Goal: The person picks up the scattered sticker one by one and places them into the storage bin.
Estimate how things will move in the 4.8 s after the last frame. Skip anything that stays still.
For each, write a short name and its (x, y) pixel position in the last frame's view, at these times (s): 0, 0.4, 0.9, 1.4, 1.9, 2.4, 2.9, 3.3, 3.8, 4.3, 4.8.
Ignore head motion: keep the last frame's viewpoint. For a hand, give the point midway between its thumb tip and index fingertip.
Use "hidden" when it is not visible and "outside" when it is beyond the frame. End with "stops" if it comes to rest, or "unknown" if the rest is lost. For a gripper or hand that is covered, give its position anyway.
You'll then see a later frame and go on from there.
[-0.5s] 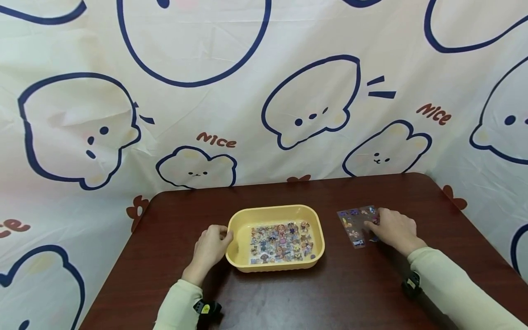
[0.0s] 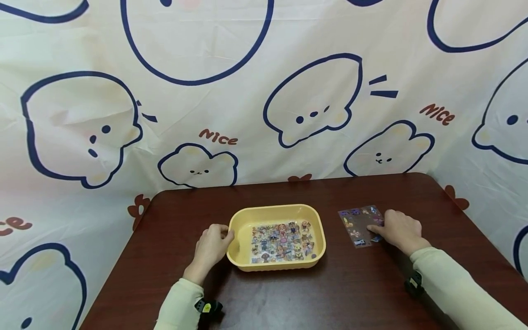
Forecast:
right hand: (373, 231) (375, 231) (374, 232) (374, 226) (373, 222) (377, 225) (383, 223) (383, 227) (384, 227) (383, 225) (380, 222)

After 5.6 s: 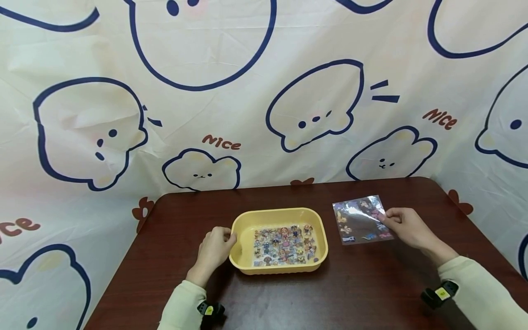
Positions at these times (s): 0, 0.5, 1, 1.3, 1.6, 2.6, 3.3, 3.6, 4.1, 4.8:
transparent sticker sheet with colorful border stickers: (362, 219) (355, 218) (349, 221) (345, 224) (341, 228) (323, 232) (314, 234) (310, 235) (303, 236) (293, 237)
right hand: (375, 220) (369, 218) (362, 221) (358, 223) (352, 227) (334, 231) (326, 234) (321, 234) (315, 235) (305, 235)

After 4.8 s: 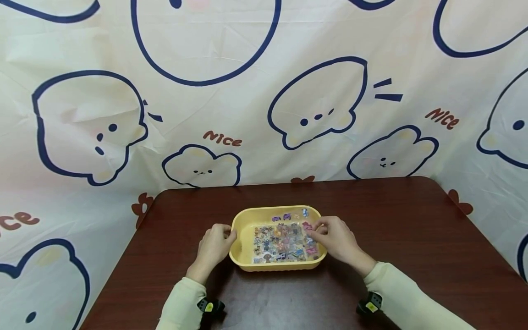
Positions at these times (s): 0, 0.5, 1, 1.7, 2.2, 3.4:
transparent sticker sheet with colorful border stickers: (294, 235) (289, 237) (283, 239) (282, 241) stops
right hand: (305, 233) (299, 234) (290, 236) (292, 237) (294, 235) (300, 227)

